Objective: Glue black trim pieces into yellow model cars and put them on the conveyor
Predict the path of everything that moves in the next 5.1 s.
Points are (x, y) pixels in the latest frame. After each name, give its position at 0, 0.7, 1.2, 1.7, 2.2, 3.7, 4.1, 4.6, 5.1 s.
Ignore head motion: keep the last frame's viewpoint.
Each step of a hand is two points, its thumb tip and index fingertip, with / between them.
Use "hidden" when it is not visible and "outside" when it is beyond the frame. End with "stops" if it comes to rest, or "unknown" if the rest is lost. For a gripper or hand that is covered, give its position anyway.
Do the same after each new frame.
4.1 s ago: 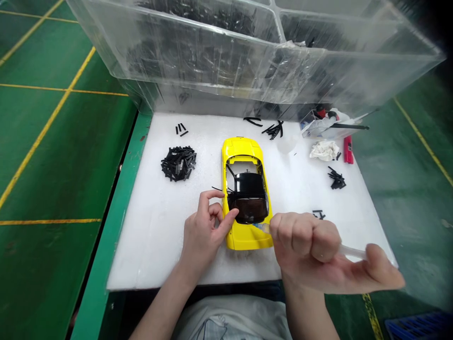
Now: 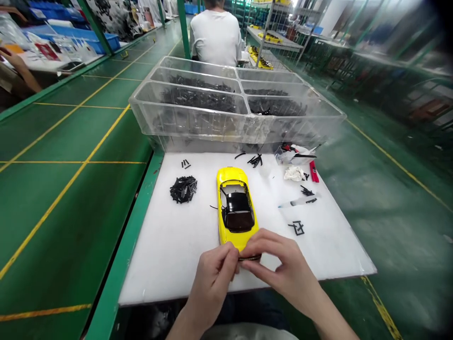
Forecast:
yellow model car: (236, 209) (238, 207) (237, 206) (237, 205) (236, 213) (232, 228) stops
small white glue bottle: (265, 170) (265, 170) (265, 170) (265, 170) (265, 170) (272, 194) stops
curved black trim strip: (248, 258) (241, 232) (242, 232) (236, 256) stops
left hand: (237, 248)/(235, 276) (228, 226)/(220, 217) (228, 226)/(220, 218) (229, 227)/(220, 215) (227, 233)/(218, 219) (227, 278)/(211, 233) stops
right hand: (243, 263)/(241, 259) (249, 238)/(241, 232) (261, 238)/(249, 231) (261, 205)/(255, 206) (265, 179)/(272, 170) (257, 187)/(274, 205) stops

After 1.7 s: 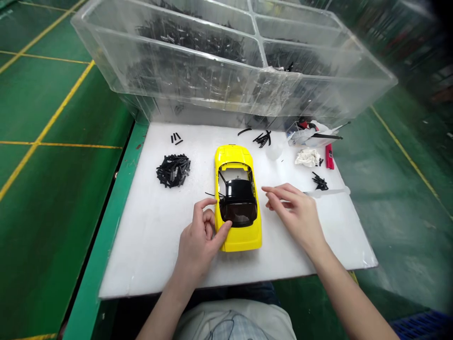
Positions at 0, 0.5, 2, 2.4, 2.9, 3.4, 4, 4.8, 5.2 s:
yellow model car: (237, 197) (236, 208) (230, 223) stops
small white glue bottle: (274, 151) (274, 151) (282, 185) (278, 186) (279, 186) (279, 187) (278, 187) (283, 184) (275, 186)
left hand: (226, 221)/(216, 205) (223, 229)/(213, 211) (221, 274)/(204, 227) (222, 274)/(205, 227) (221, 272)/(205, 227) stops
right hand: (266, 197)/(258, 197) (272, 164)/(282, 153) (264, 175)/(284, 199) (262, 176)/(280, 199) (262, 175)/(281, 199) (261, 176)/(281, 198) (261, 177)/(280, 200) (268, 173)/(287, 197) (260, 176)/(279, 198)

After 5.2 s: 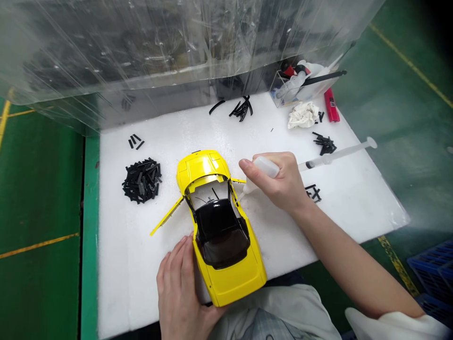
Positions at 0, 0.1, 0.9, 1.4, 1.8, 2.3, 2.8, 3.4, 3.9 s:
small white glue bottle: (263, 169) (266, 167) (287, 152) (193, 200) (191, 207) (194, 207) (198, 216) (210, 204) (226, 185)
left hand: (226, 278)/(191, 238) (225, 277)/(191, 238) (231, 278)/(193, 241) (233, 285)/(193, 243) (231, 284)/(194, 241) (231, 282)/(195, 242) (233, 285)/(196, 242) (231, 281)/(196, 243) (229, 281)/(194, 243)
right hand: (239, 163)/(271, 184) (241, 161)/(275, 183) (292, 110)/(294, 159) (152, 196)/(193, 226) (155, 205)/(187, 229) (156, 202)/(187, 231) (163, 211)/(190, 238) (174, 197)/(202, 228) (194, 164)/(224, 195)

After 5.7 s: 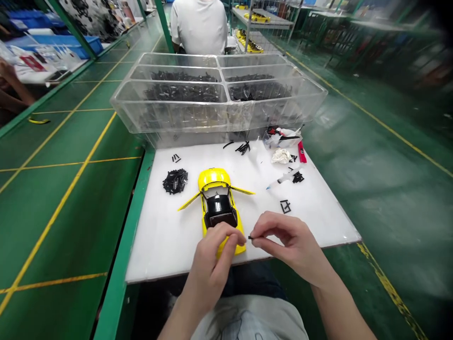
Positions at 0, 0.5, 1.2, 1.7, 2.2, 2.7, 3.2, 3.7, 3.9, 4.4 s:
short black trim piece: (251, 237) (240, 237) (231, 199) (230, 198) (229, 199) (231, 202) (230, 201) (231, 202) hidden hidden
left hand: (234, 237)/(242, 249) (233, 231)/(234, 252) (191, 214)/(192, 207) (191, 215)/(193, 207) (192, 215)/(194, 207) (217, 192)/(222, 186) (228, 197)/(233, 193) (235, 199)/(245, 194) (232, 195)/(239, 187) (175, 189)/(175, 191)
right hand: (251, 242)/(252, 240) (244, 238)/(241, 237) (234, 199)/(230, 199) (230, 199)/(227, 199) (231, 201)/(228, 202) (236, 206)/(231, 206) (238, 206)/(231, 205) (239, 208)/(230, 206) (251, 199)/(244, 194) (243, 200)/(241, 208)

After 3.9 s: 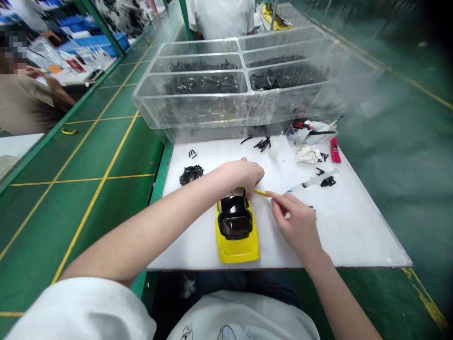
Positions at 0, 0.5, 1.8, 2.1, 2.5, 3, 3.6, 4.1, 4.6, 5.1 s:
short black trim piece: hidden (188, 185) (206, 204) (212, 205) (217, 204) (218, 204) (218, 206) (220, 206) (221, 205) hidden
left hand: (248, 195)/(256, 187) (190, 185)/(190, 187) (199, 199)/(202, 199) (211, 207)/(212, 205) (217, 206)/(219, 205) (218, 206)/(220, 202) (219, 209)/(216, 208) (218, 209)/(216, 207) (217, 209)/(216, 206) (192, 208)/(191, 200)
right hand: (269, 201)/(262, 195) (260, 203)/(257, 210) (208, 205)/(210, 213) (249, 205)/(240, 206) (252, 206)/(244, 206) (254, 208)/(246, 206) (227, 191)/(222, 188) (215, 196)/(210, 197) (213, 194)/(209, 200) (274, 203)/(274, 207)

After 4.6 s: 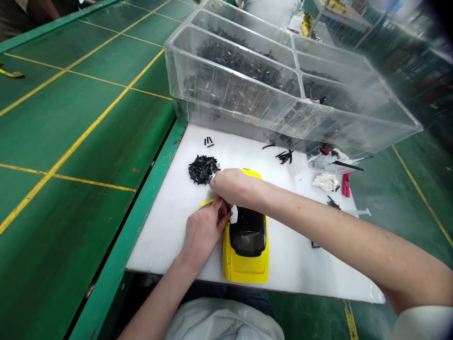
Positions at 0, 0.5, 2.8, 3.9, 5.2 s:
left hand: (225, 212)/(225, 209) (207, 208)/(206, 199) (263, 200)/(264, 191) (261, 196)/(266, 196) (282, 194)/(294, 203)
right hand: (229, 197)/(224, 203) (306, 230)/(298, 232) (277, 244)/(270, 244) (354, 210)/(346, 202) (287, 205)/(278, 203)

